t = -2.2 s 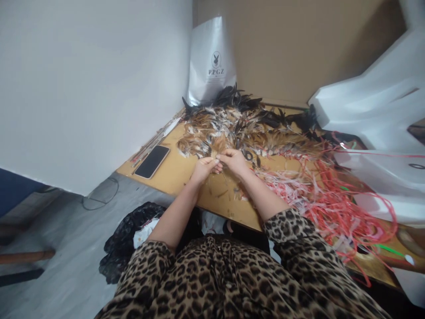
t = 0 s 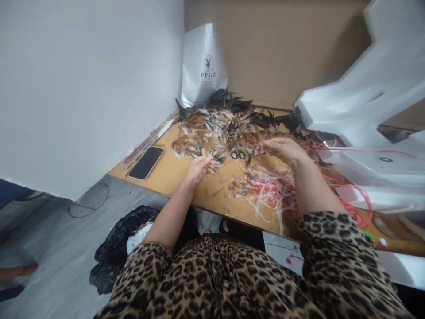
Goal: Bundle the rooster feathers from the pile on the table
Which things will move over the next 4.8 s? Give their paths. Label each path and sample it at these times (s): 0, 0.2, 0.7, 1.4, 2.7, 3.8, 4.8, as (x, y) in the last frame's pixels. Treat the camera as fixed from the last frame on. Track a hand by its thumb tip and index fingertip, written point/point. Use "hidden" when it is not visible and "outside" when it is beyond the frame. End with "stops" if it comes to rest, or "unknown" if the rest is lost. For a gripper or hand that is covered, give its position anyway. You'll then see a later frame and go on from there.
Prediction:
brown rooster feather bundle: (212, 149) (212, 149) (212, 154) (211, 154) (214, 157) (219, 162) (229, 157)
short pink tying string: (260, 146) (256, 141) (213, 151) (211, 156) (213, 162) (217, 160) (226, 165)
left hand: (211, 158)/(213, 160) (211, 158)/(212, 159) (210, 159)/(210, 159) (211, 161)/(212, 161) (212, 164)/(214, 162) (219, 165)/(218, 169) (228, 167)/(226, 170)
right hand: (264, 142)/(261, 145) (256, 136)/(253, 138) (216, 149)/(213, 150) (213, 153)/(211, 154) (214, 162)/(211, 163) (218, 154)/(216, 154) (225, 162)/(227, 164)

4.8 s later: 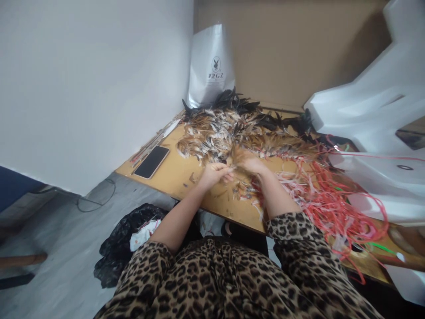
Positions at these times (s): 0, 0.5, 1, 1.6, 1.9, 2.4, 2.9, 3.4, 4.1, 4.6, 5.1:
brown rooster feather bundle: (235, 159) (225, 154) (225, 154) (234, 174) (238, 158) (221, 153) (224, 167) (233, 156) (224, 154) (225, 153) (218, 156)
short pink tying string: (231, 167) (224, 161) (223, 162) (229, 169) (230, 164) (220, 161) (223, 162) (227, 162) (223, 161) (224, 160) (222, 163)
left hand: (233, 169)/(231, 173) (223, 158)/(224, 161) (224, 159)/(223, 162) (233, 175)/(232, 180) (230, 166)/(230, 170) (219, 159)/(220, 160) (227, 169)/(226, 174) (225, 164)/(226, 166) (223, 162)/(223, 165) (224, 163)/(223, 167) (222, 165)/(222, 166)
right hand: (230, 164)/(233, 166) (227, 162)/(228, 163) (226, 163)/(228, 167) (229, 168)/(231, 170) (232, 162)/(232, 161) (223, 161)/(223, 164) (223, 166)/(226, 169) (227, 162)/(228, 160) (222, 159)/(225, 161) stops

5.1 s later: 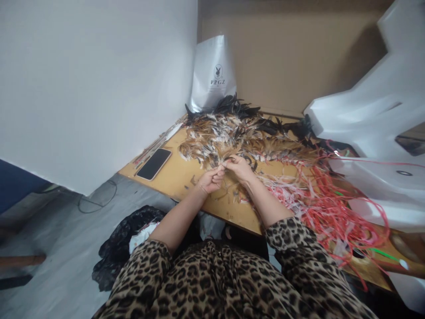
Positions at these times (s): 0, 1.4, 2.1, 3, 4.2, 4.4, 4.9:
short pink tying string: (222, 166) (222, 171) (219, 170) (218, 173) stops
left hand: (223, 168)/(223, 168) (222, 173)/(221, 173) (221, 173)/(218, 173) (219, 176)/(217, 176) (217, 174)/(214, 173) stops
right hand: (222, 164)/(226, 164) (221, 169)/(223, 172) (221, 169)/(220, 169) (220, 174)/(217, 176) (220, 171)/(219, 169) (218, 175)/(218, 174) (218, 175)/(218, 177)

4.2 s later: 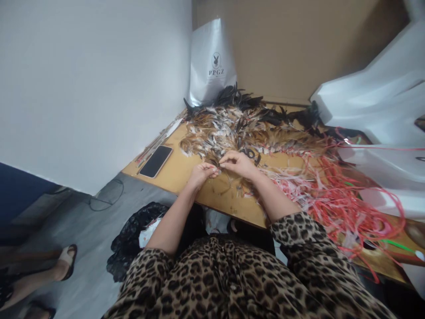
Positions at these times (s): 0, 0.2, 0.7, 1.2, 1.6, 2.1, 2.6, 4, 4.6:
brown rooster feather bundle: (215, 159) (215, 159) (215, 159) (215, 158) (214, 157) (213, 161) (212, 161) (221, 153) (243, 141)
short pink tying string: (219, 167) (218, 169) (218, 170) (218, 167) (217, 166) (216, 170) (216, 169) (221, 154) (243, 148)
left hand: (218, 169)/(215, 169) (219, 169)/(216, 169) (218, 169)/(214, 168) (221, 172)/(217, 170) (218, 169)/(216, 168) (215, 172)/(216, 171) (214, 171)/(215, 171) (220, 159)/(216, 157) (245, 153)/(241, 151)
right hand: (221, 166)/(220, 164) (220, 170)/(219, 169) (220, 170)/(220, 172) (222, 168)/(217, 170) (220, 169)/(219, 172) (218, 171)/(216, 172) (219, 171)/(219, 171) (230, 152)/(230, 153) (244, 147)/(245, 152)

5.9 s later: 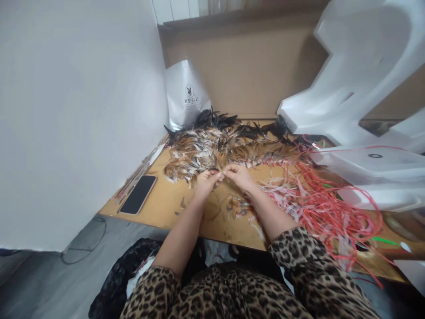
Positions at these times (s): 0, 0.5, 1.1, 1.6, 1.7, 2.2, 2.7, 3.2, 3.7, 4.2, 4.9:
brown rooster feather bundle: (221, 164) (220, 163) (219, 163) (218, 164) (218, 164) (214, 166) (266, 142) (268, 151) (266, 147) hidden hidden
short pink tying string: (222, 173) (220, 172) (220, 172) (219, 173) (219, 173) (218, 174) (262, 152) hidden hidden hidden hidden
left hand: (221, 174)/(219, 174) (221, 172)/(217, 173) (219, 172)/(217, 173) (219, 173)/(215, 173) (219, 173)/(216, 173) (219, 173)/(214, 176) (222, 173)/(221, 172) (222, 174)/(221, 173) (222, 174)/(221, 172) (222, 174)/(221, 172) (203, 167)/(203, 166)
right hand: (222, 172)/(224, 174) (221, 171)/(222, 174) (220, 171)/(221, 174) (220, 174)/(220, 176) (220, 174)/(221, 176) (219, 176)/(218, 178) (261, 150)/(261, 153) (262, 160)/(263, 163) (266, 153)/(266, 152) (252, 152)/(255, 150) (260, 140)/(258, 140)

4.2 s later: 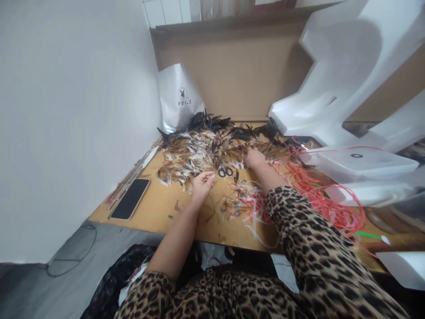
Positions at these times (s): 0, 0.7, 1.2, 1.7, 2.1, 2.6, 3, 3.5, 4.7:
tan and white feather bunch: hidden hidden hidden (194, 183) (205, 175) (203, 176) (201, 178) (202, 172) (204, 174)
left hand: (215, 176)/(214, 174) (196, 169)/(197, 169) (175, 171)/(177, 170) (183, 172)/(183, 171) (183, 171)/(184, 174) (196, 178)/(198, 179) (198, 180)/(197, 180) (197, 179)/(197, 175) (201, 180)/(200, 179)
right hand: (245, 154)/(248, 152) (252, 142)/(250, 142) (204, 184)/(204, 187) (201, 187)/(201, 189) (203, 184)/(206, 183) (202, 182)/(203, 180) (201, 187)/(202, 182) (201, 182)/(205, 180) (200, 179)/(205, 179)

